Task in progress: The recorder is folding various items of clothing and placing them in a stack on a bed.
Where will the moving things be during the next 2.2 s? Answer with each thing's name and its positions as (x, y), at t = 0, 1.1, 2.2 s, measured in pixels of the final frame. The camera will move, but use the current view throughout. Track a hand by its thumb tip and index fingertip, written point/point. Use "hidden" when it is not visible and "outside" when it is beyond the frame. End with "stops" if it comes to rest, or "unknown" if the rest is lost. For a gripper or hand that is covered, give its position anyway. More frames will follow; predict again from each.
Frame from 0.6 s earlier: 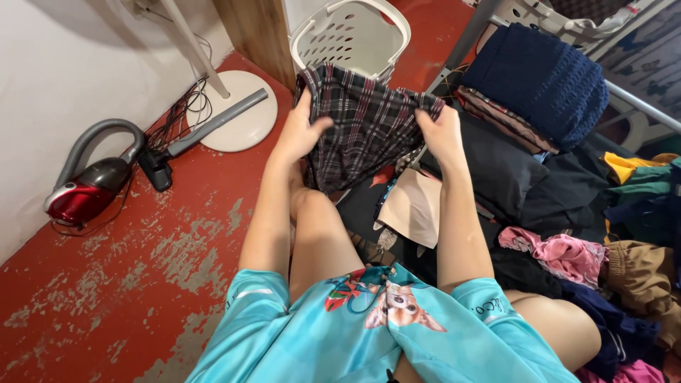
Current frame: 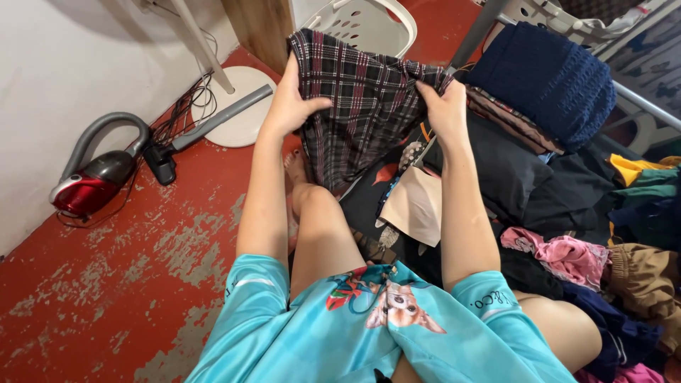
black and maroon plaid garment: (356, 103) (359, 111) (440, 120)
left hand: (334, 103)/(303, 41) (315, 74)/(307, 58) (387, 32)/(368, 12)
right hand: (417, 84)/(413, 76) (422, 68)/(418, 68) (552, 69)/(553, 55)

